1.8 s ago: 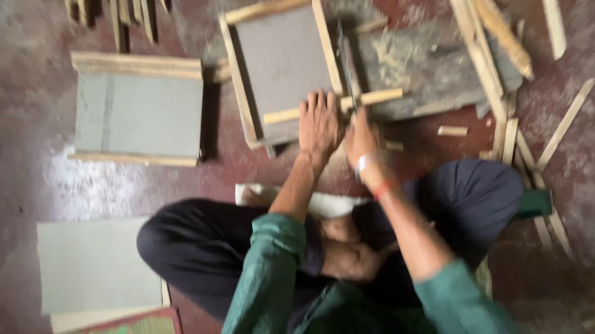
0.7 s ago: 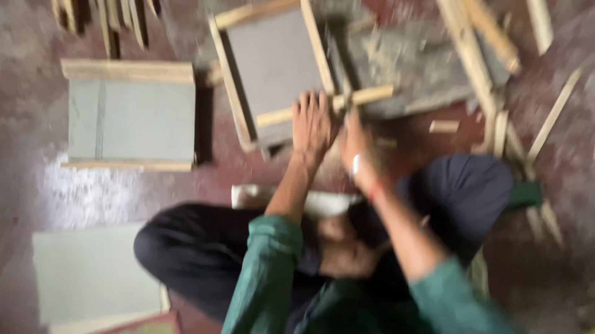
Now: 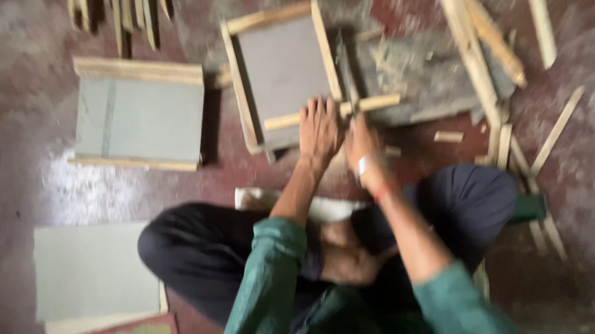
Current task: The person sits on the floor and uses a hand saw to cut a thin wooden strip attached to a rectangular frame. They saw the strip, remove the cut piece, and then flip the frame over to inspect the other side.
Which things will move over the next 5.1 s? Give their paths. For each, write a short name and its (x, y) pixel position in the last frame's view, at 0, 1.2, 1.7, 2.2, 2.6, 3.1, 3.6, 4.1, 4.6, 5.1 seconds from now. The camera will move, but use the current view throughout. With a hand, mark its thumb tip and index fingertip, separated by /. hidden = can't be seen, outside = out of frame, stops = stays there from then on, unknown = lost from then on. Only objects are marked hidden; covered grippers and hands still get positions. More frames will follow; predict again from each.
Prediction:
hand saw with wooden handle: (352, 100) (357, 142) (352, 96) (357, 144) (357, 151) (352, 110) (351, 120) (352, 125) (354, 139) (357, 141)
thin pale wooden strip: (305, 117) (307, 130) (307, 114) (306, 131) (306, 132) (306, 125) (305, 131) stops
right hand: (350, 139)/(354, 134) (352, 156)/(363, 135) (350, 139)/(357, 128) (353, 158)/(359, 144) (353, 161)/(362, 146) (350, 152)/(355, 139) (351, 155)/(361, 140) (349, 155)/(365, 148) (351, 159)/(360, 154) (351, 163)/(359, 152)

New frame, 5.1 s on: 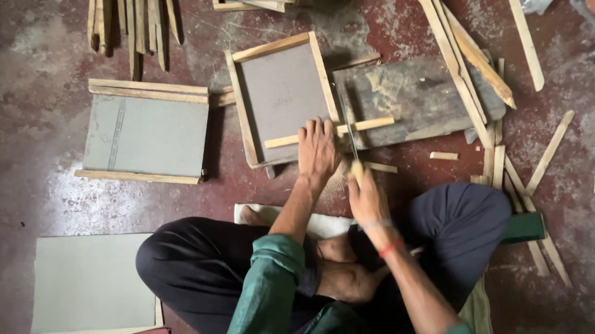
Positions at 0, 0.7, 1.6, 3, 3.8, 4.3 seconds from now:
hand saw with wooden handle: (353, 147) (352, 142) (353, 142) (352, 111) (349, 116) (358, 154)
thin pale wooden strip: (305, 137) (305, 138) (307, 131) (309, 126) (307, 129) (310, 143)
right hand: (348, 168)/(356, 157) (347, 162)/(356, 150) (352, 174)/(355, 158) (356, 143)/(354, 176) (360, 145)/(352, 155) (362, 161)/(357, 161)

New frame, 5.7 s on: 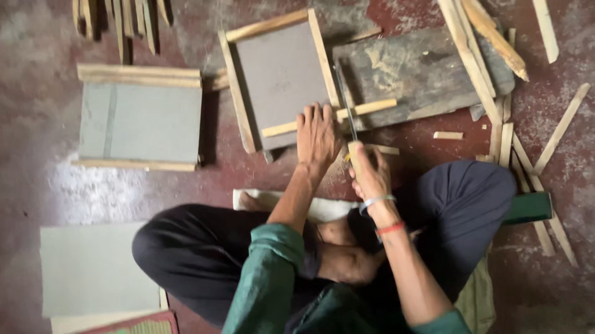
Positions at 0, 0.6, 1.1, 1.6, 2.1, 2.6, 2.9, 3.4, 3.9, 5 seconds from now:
hand saw with wooden handle: (352, 128) (348, 118) (352, 121) (345, 89) (354, 137) (351, 112) (357, 129) (344, 85) (354, 138) (355, 145)
thin pale wooden strip: (303, 124) (302, 125) (303, 123) (302, 114) (302, 125) (305, 127) (307, 127) (303, 112) (304, 131) (306, 135)
left hand: (337, 116)/(328, 107) (339, 125)/(329, 111) (338, 128)/(327, 107) (338, 124)/(328, 114) (336, 121)/(328, 107) (336, 131)/(328, 120) (339, 125)/(331, 113) (341, 125)/(330, 112) (338, 121)/(328, 108) (338, 127)/(329, 111)
right hand: (356, 128)/(365, 130) (354, 128)/(355, 128) (357, 135)/(354, 138) (356, 121)/(356, 121) (357, 136)/(353, 143) (362, 138)/(359, 140) (360, 137)/(358, 153) (355, 114)/(352, 118) (356, 151)/(354, 154) (357, 140)/(354, 142)

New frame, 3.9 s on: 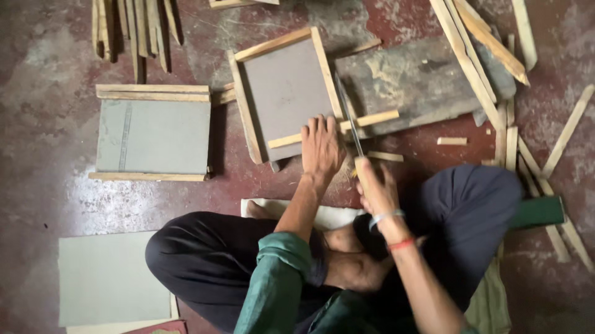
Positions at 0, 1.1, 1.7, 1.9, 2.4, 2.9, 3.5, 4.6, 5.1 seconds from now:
hand saw with wooden handle: (357, 142) (357, 148) (344, 97) (356, 128) (347, 93) (358, 146) (348, 111) (353, 107) (352, 103)
thin pale wooden strip: (308, 135) (309, 139) (305, 123) (308, 127) (306, 118) (308, 136) (306, 129) (309, 121) (307, 121)
right hand: (359, 154)/(357, 158) (359, 143)/(356, 146) (354, 126)/(354, 131) (357, 142)/(355, 148) (357, 133)/(361, 132) (359, 147)/(359, 150) (358, 140)/(366, 138) (361, 139)/(362, 144) (361, 135)/(362, 143)

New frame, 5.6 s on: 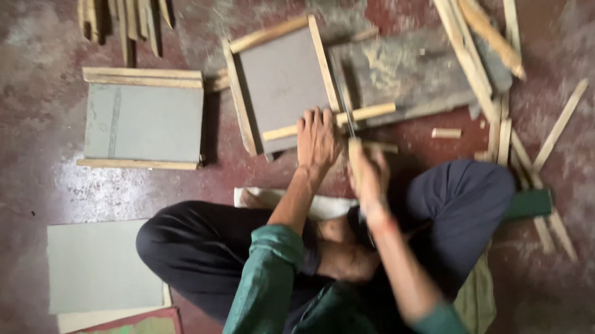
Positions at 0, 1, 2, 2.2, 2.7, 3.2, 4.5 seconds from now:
hand saw with wooden handle: (351, 125) (352, 138) (343, 105) (348, 115) (343, 95) (352, 139) (342, 95)
thin pale wooden strip: (303, 128) (304, 130) (299, 123) (302, 124) (301, 116) (302, 128) (299, 117)
right hand: (358, 139)/(354, 144) (355, 139)/(355, 147) (351, 129)/(352, 139) (352, 135)/(352, 144) (351, 127)/(352, 135) (356, 148)/(356, 153) (348, 127)/(350, 138)

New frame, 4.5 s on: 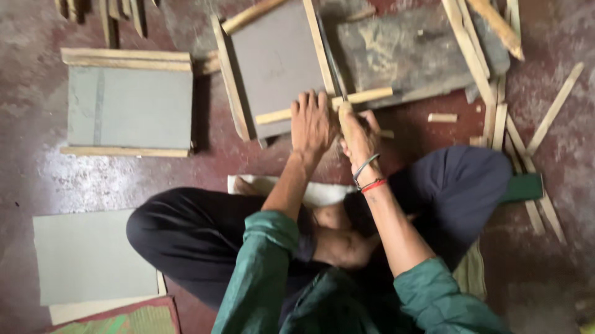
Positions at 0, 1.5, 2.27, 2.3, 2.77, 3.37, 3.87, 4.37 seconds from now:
hand saw with wooden handle: (340, 89) (348, 112) (396, 45) (395, 44) (398, 30) stops
short brownish wooden strip: (255, 11) (255, 11) (255, 11) (255, 11) (255, 11) outside hidden hidden
left hand: (339, 120)/(326, 109) (336, 112)/(321, 102) (326, 119)/(326, 107) (327, 119)/(326, 107) (327, 119)/(326, 98) (320, 114)/(322, 97) (318, 117)/(318, 101) (305, 108)/(310, 92)
right hand: (349, 122)/(350, 133) (358, 129)/(361, 136) (402, 65)/(415, 50) (401, 65)/(414, 49) (358, 66)/(359, 52) outside outside (269, 15)/(274, 11)

